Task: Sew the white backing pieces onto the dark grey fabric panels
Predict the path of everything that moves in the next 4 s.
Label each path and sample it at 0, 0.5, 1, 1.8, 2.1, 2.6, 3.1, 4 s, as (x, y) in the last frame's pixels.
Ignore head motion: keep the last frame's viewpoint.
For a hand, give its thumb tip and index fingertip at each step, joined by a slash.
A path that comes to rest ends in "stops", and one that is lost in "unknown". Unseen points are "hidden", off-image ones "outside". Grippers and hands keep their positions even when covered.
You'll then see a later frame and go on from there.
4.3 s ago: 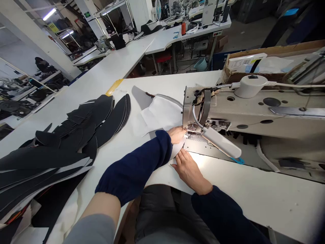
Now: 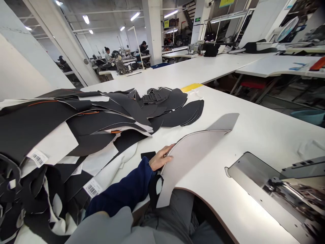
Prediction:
grey fabric panel with white backing: (190, 152) (187, 152) (223, 167) (239, 180) (240, 178) (239, 178) (233, 178) outside
left hand: (173, 159)/(176, 146) (164, 149)/(173, 145) (242, 219)/(250, 189) outside/(292, 221) outside/(292, 222) outside/(289, 222) outside/(280, 230) outside

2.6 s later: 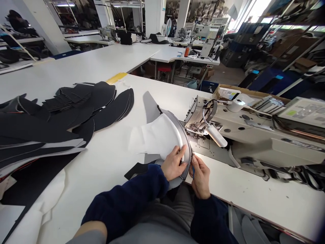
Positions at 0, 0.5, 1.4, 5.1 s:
grey fabric panel with white backing: (165, 137) (163, 139) (190, 185) hidden
blue thread snips: (193, 168) (226, 160) stops
left hand: (185, 164)/(188, 145) (182, 171)/(186, 152) (188, 185)/(189, 179) unknown
right hand: (194, 158)/(190, 153) (193, 155)/(189, 154) (231, 204)/(218, 188) unknown

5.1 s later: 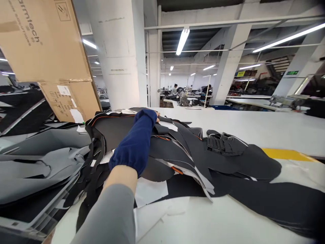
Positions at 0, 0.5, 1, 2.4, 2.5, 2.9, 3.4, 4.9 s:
grey fabric panel with white backing and orange trim: hidden (124, 128) (162, 153) outside outside outside outside outside

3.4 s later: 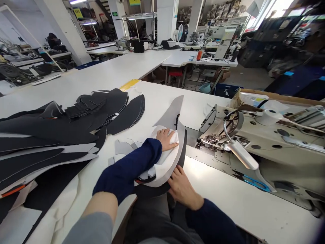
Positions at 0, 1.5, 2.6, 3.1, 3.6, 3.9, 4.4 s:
grey fabric panel with white backing and orange trim: (165, 149) (166, 166) (174, 165) (178, 162) (179, 155) (180, 150) (180, 142)
curved dark grey fabric piece: (170, 180) hidden hidden (194, 181) (197, 182) (198, 177) hidden
left hand: (179, 143)/(175, 131) (185, 157)/(187, 150) (194, 156)/(194, 149) (197, 167)/(195, 158) (187, 176)/(193, 167) (189, 168)/(195, 161) (194, 156)/(197, 149)
right hand: (168, 186)/(165, 179) (167, 194)/(163, 191) unknown

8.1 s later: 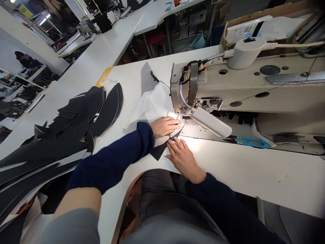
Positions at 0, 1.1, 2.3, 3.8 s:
curved dark grey fabric piece: (160, 150) (168, 151) (171, 149) (168, 146)
left hand: (174, 130)/(181, 128) (176, 128)/(182, 127) (178, 126)/(178, 128) (174, 131)/(174, 130)
right hand: (167, 154)/(167, 143) (175, 148)/(174, 140) (170, 151)/(172, 140) (168, 151)/(169, 139)

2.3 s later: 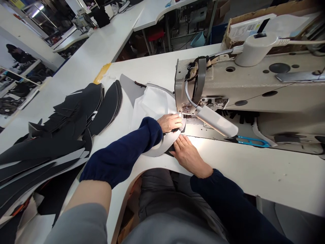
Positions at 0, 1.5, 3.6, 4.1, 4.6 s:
curved dark grey fabric piece: (172, 148) (169, 145) (174, 131) stops
left hand: (179, 125)/(179, 127) (175, 130)/(175, 129) (179, 120)/(181, 120) stops
right hand: (171, 150)/(173, 139) (169, 150)/(170, 138) (178, 141)/(173, 133) (176, 141)/(173, 133) (176, 141)/(171, 136)

